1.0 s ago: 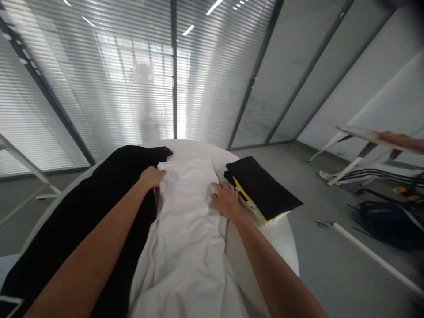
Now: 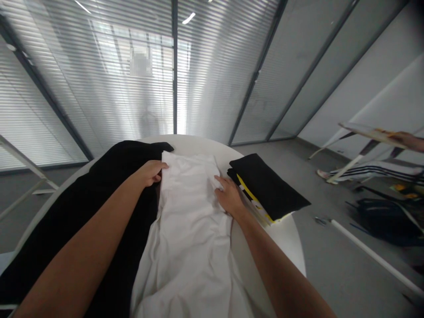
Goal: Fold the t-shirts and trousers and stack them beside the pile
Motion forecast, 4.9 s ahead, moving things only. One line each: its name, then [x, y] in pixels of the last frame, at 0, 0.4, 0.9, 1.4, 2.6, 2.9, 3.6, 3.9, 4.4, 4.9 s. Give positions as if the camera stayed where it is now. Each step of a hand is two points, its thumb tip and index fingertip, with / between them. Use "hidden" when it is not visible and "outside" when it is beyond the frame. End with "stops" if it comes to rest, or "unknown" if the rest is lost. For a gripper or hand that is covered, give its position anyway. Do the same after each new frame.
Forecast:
white garment: [191, 234] [191, 234] [191, 235] [193, 241] [192, 246] [191, 245] [191, 249] [192, 249] [193, 243] [193, 245]
left hand: [169, 168]/[166, 166] [170, 171]/[171, 163] [174, 166]/[174, 160] [173, 178]/[166, 181] [172, 174]/[181, 172] [170, 170]/[178, 166] [172, 172]/[170, 175] [176, 178]/[174, 178] [175, 163]/[173, 162] unknown
right hand: [219, 189]/[214, 177] [220, 187]/[217, 174] [220, 187]/[218, 173] [224, 180]/[228, 168] [216, 183]/[219, 192] [222, 185]/[221, 185] [227, 187]/[229, 197] [224, 189]/[224, 185] [226, 178]/[227, 172] [226, 181]/[222, 175]

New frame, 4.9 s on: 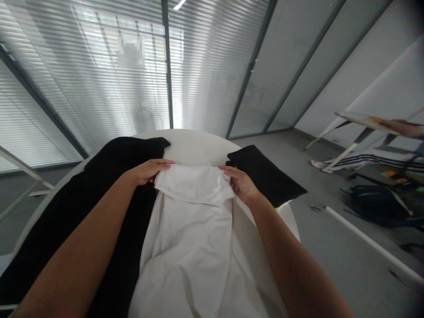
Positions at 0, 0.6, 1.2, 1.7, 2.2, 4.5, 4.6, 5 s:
white garment: [193, 238] [195, 236] [195, 236] [195, 236] [194, 236] [191, 224] stops

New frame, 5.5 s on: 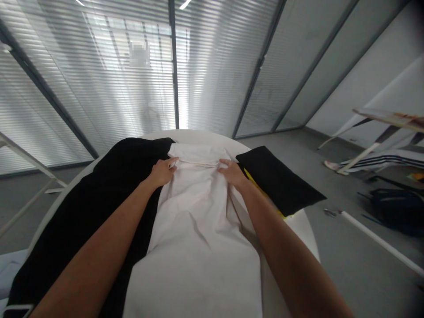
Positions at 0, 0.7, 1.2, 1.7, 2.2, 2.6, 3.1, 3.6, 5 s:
white garment: [197, 225] [199, 223] [200, 226] [201, 228] [205, 222] [205, 222] [207, 222] [208, 220] [199, 198]
left hand: [177, 167]/[178, 159] [177, 170]/[181, 162] [179, 185]/[179, 181] [180, 201]/[180, 198] [187, 207]/[187, 201] [176, 198]/[185, 188] [161, 243]/[192, 216] [169, 224]/[187, 211] [167, 187]/[174, 176]
right hand: [219, 169]/[218, 161] [222, 173]/[217, 165] [222, 181]/[219, 171] [224, 205]/[220, 191] [234, 197]/[225, 190] [233, 194]/[226, 189] [230, 193]/[227, 187] [232, 190]/[227, 184] [226, 192]/[223, 175]

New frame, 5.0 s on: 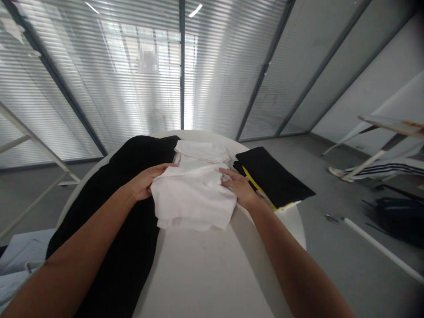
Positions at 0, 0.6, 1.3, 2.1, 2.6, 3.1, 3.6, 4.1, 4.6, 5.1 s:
white garment: [197, 186] [197, 182] [199, 182] [193, 178] [195, 182] [195, 175] [197, 170] [197, 168] [194, 169] [194, 189]
left hand: [170, 174]/[176, 166] [166, 173]/[168, 168] [161, 173]/[168, 173] unknown
right hand: [222, 183]/[220, 169] [227, 176]/[226, 168] [228, 174]/[227, 166] [229, 174]/[228, 162] [209, 191]/[205, 179] [187, 213]/[189, 187] [189, 202]/[191, 183] [192, 199]/[195, 179] [227, 189]/[221, 182] [233, 221]/[229, 218]

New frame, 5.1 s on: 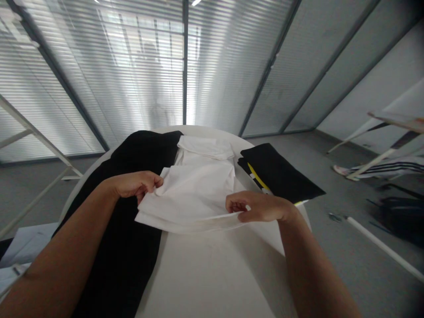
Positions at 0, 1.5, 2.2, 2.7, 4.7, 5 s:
white garment: [198, 186] [199, 203] [199, 209] [199, 213] [200, 194] [199, 192]
left hand: [154, 194]/[161, 191] [166, 200]/[163, 197] [156, 222]/[157, 210] [176, 177]/[169, 179] [187, 142]/[186, 137] [186, 139]/[188, 131]
right hand: [240, 220]/[236, 217] [241, 204]/[243, 209] [231, 204]/[243, 210] unknown

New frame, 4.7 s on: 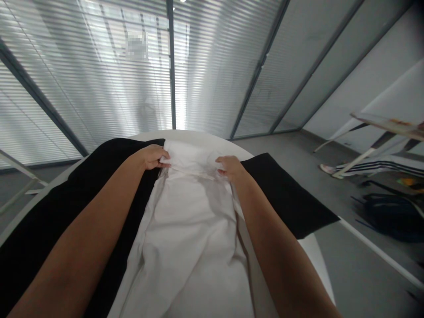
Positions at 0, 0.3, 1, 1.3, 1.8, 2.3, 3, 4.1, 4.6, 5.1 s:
white garment: [191, 230] [189, 229] [186, 237] [186, 238] [185, 242] [187, 234] [189, 230] [190, 216] stops
left hand: [172, 159]/[171, 151] [171, 156]/[172, 144] [160, 160]/[160, 151] [157, 164]/[161, 159] [166, 167]/[157, 175] [167, 157]/[162, 159] unknown

